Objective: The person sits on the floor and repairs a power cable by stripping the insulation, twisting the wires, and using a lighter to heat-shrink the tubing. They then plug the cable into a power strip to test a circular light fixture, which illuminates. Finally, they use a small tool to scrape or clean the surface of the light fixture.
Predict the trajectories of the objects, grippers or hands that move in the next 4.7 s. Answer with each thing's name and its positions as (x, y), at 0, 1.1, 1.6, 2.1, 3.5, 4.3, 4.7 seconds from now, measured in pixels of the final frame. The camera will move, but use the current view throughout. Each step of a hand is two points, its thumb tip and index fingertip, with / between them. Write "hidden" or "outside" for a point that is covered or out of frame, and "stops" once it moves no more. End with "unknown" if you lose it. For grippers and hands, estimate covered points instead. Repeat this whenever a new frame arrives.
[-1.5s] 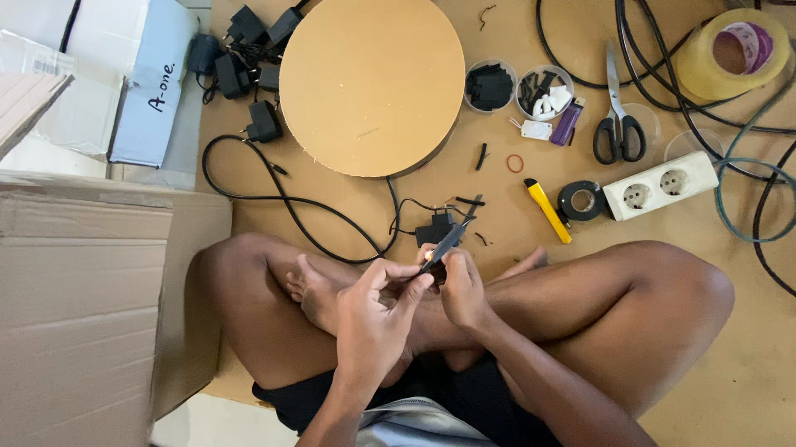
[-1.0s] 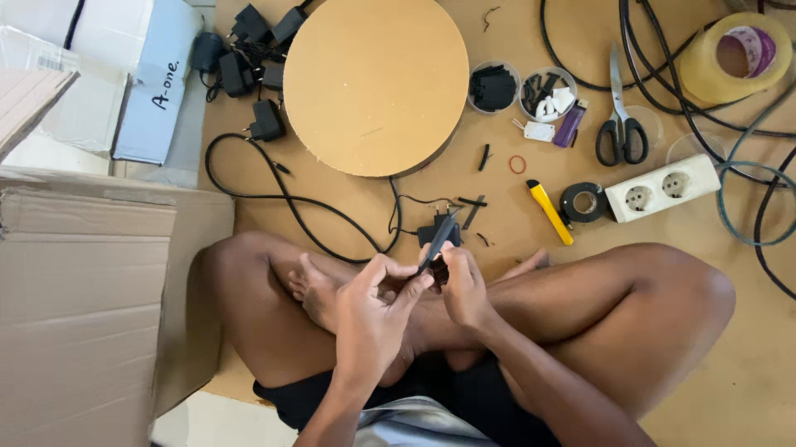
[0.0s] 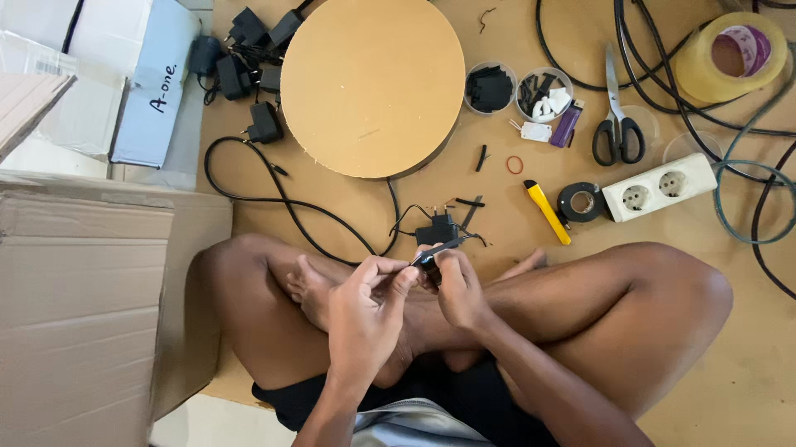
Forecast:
black lighter with colorful stripes: (432, 269) (436, 266) (441, 266) (443, 263) (437, 267) (447, 260) (445, 265)
left hand: (411, 270)/(411, 272) (421, 280)/(411, 285) (423, 281)/(414, 286) (424, 282)/(414, 287) (423, 282)/(414, 281) (433, 285)/(420, 288) (434, 287)/(422, 287)
right hand: (435, 257)/(432, 281) (443, 242)/(431, 273) (451, 241)/(425, 252) (450, 236)/(427, 263) (441, 243)/(426, 272) (452, 232)/(430, 263) (441, 245)/(432, 273)

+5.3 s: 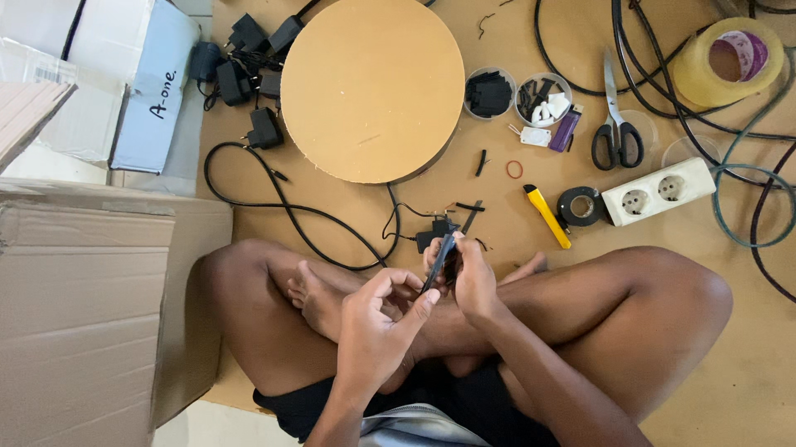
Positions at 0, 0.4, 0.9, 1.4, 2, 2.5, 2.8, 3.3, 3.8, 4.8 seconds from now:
black power cable with heat-shrink splice: (438, 263) (438, 264) (431, 259) (430, 260) (422, 260) (427, 258) (427, 269) stops
black lighter with colorful stripes: (451, 262) (450, 264) (441, 273) (440, 273) (446, 264) (442, 271) (440, 275) (446, 269) (442, 272) (449, 262)
left hand: (435, 294)/(424, 295) (435, 295)/(425, 297) (429, 291)/(420, 290) (430, 294)/(415, 299) (415, 285)/(408, 298) (418, 282)/(412, 293) (415, 287)/(413, 288) (417, 287)/(408, 299) stops
right hand: (455, 236)/(435, 265) (454, 237)/(438, 268) (446, 248)/(423, 277) (444, 245)/(421, 276) (449, 239)/(437, 273) (443, 248)/(430, 279) (432, 260)/(428, 287) (446, 241)/(435, 277) (444, 245)/(431, 277) (452, 236)/(440, 267)

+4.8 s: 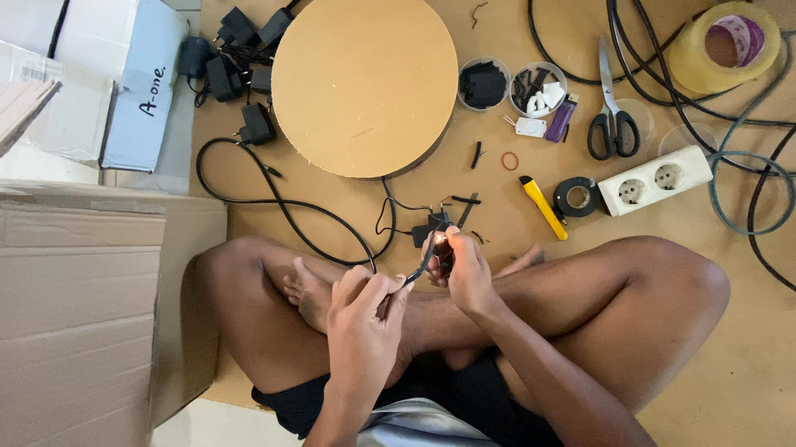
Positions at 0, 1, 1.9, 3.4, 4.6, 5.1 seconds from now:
black power cable with heat-shrink splice: (423, 263) (415, 253) (403, 251) (393, 250) stops
black lighter with colorful stripes: (445, 256) (438, 257) (471, 234) (444, 271) (452, 254) (452, 253)
left hand: (408, 285)/(398, 295) (398, 277)/(396, 302) (382, 271)/(381, 275) (366, 266)/(361, 279) stops
right hand: (447, 230)/(435, 261) (443, 232)/(429, 262) (447, 238)/(426, 215) (416, 248)/(419, 244) (421, 255)/(420, 253) (421, 256)/(415, 250)

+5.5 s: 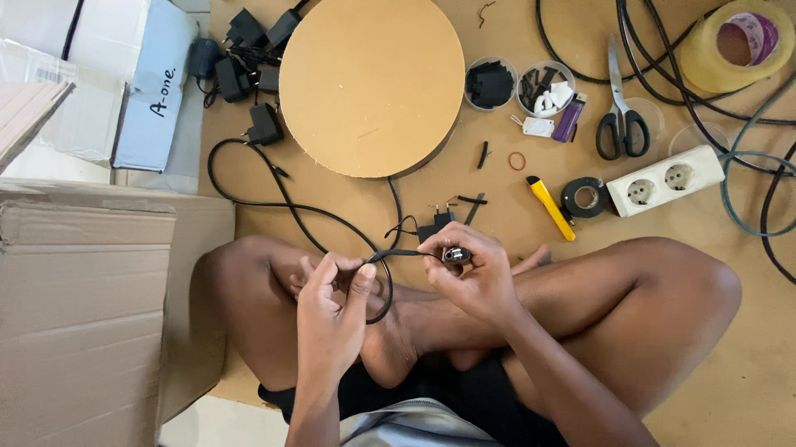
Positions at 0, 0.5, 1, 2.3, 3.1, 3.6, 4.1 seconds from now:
black lighter with colorful stripes: (458, 256) (455, 252) (454, 251) (453, 271) (454, 262) (456, 238) (466, 233)
left hand: (370, 266)/(367, 275) (373, 269)/(371, 277) (375, 271)/(371, 279) (377, 270)/(371, 285) (363, 264)/(360, 276) (376, 271)/(370, 284) (384, 276)/(384, 285)
right hand: (428, 259)/(422, 254) (432, 260)/(426, 255) (427, 256)/(425, 265) (427, 246)/(422, 241) (426, 257)/(422, 225) (430, 243)/(416, 246) (432, 243)/(428, 235)

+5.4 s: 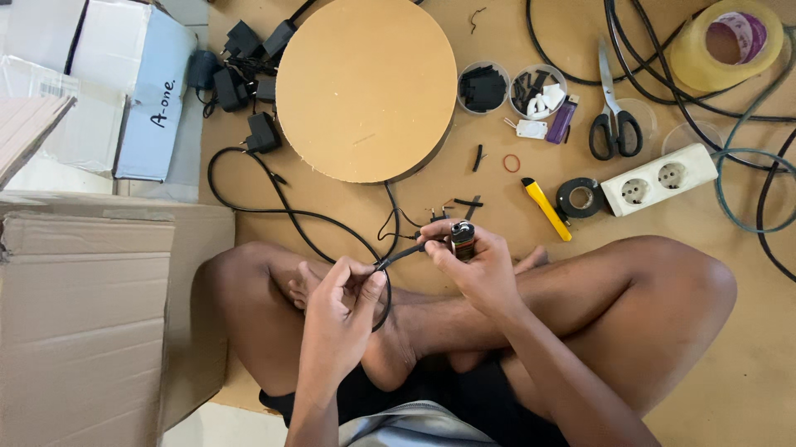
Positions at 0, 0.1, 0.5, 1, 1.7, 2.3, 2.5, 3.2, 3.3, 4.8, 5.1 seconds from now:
black power cable with heat-shrink splice: (402, 255) (402, 255) (403, 254) (407, 257) (402, 254) (379, 239) (383, 245) (374, 227) (376, 220) (365, 218) (375, 219)
black lighter with colorful stripes: (463, 240) (462, 240) (462, 239) (459, 243) (463, 239) (449, 231) (453, 216) (598, 98) (600, 101) (569, 113) (569, 113)
black power adapter: (434, 228) (434, 228) (434, 228) (434, 228) (434, 228) (434, 228) (434, 228) (434, 228) (434, 228) (437, 240) (508, 194)
left hand: (380, 274)/(375, 289) (379, 274)/(375, 290) (382, 274)/(375, 290) (387, 277)/(383, 291) (383, 277)/(379, 291) (376, 263)/(386, 277) (385, 266)/(384, 277) (370, 271)/(390, 272) (372, 266)/(389, 277) (372, 265)/(392, 268) (385, 275)/(395, 281)
right hand: (429, 244)/(424, 235) (430, 244)/(425, 234) (430, 244)/(426, 232) (433, 245)/(426, 235) (428, 241)/(425, 236) (423, 232)/(421, 224) (432, 215)/(431, 213) (584, 93)/(590, 110) (587, 101)/(602, 105) (450, 257)/(437, 218) (508, 214)/(516, 173)

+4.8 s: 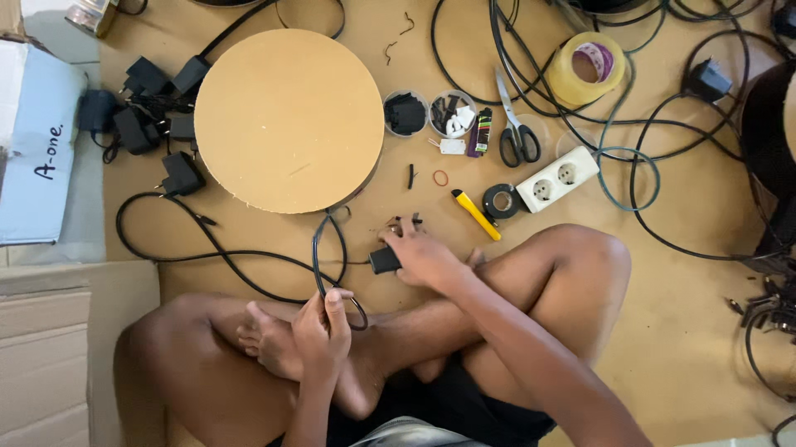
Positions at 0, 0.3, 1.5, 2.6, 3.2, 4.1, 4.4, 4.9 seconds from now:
black power cable with heat-shrink splice: (316, 248) (328, 246) (366, 240) (368, 244) (350, 234) (356, 232) (359, 231) (395, 235)
black power adapter: (387, 258) (447, 206) (552, 188) (545, 192) stops
left hand: (331, 294)/(350, 294) (346, 301)/(355, 305) (360, 278)/(383, 287) (350, 280)/(379, 289) (344, 278)/(369, 281) (351, 272)/(369, 282) stops
right hand: (401, 272)/(383, 238) (451, 225)/(450, 187) (563, 189)/(560, 167) (559, 185)/(565, 173) (412, 255)/(409, 253) (421, 247)/(428, 252) stops

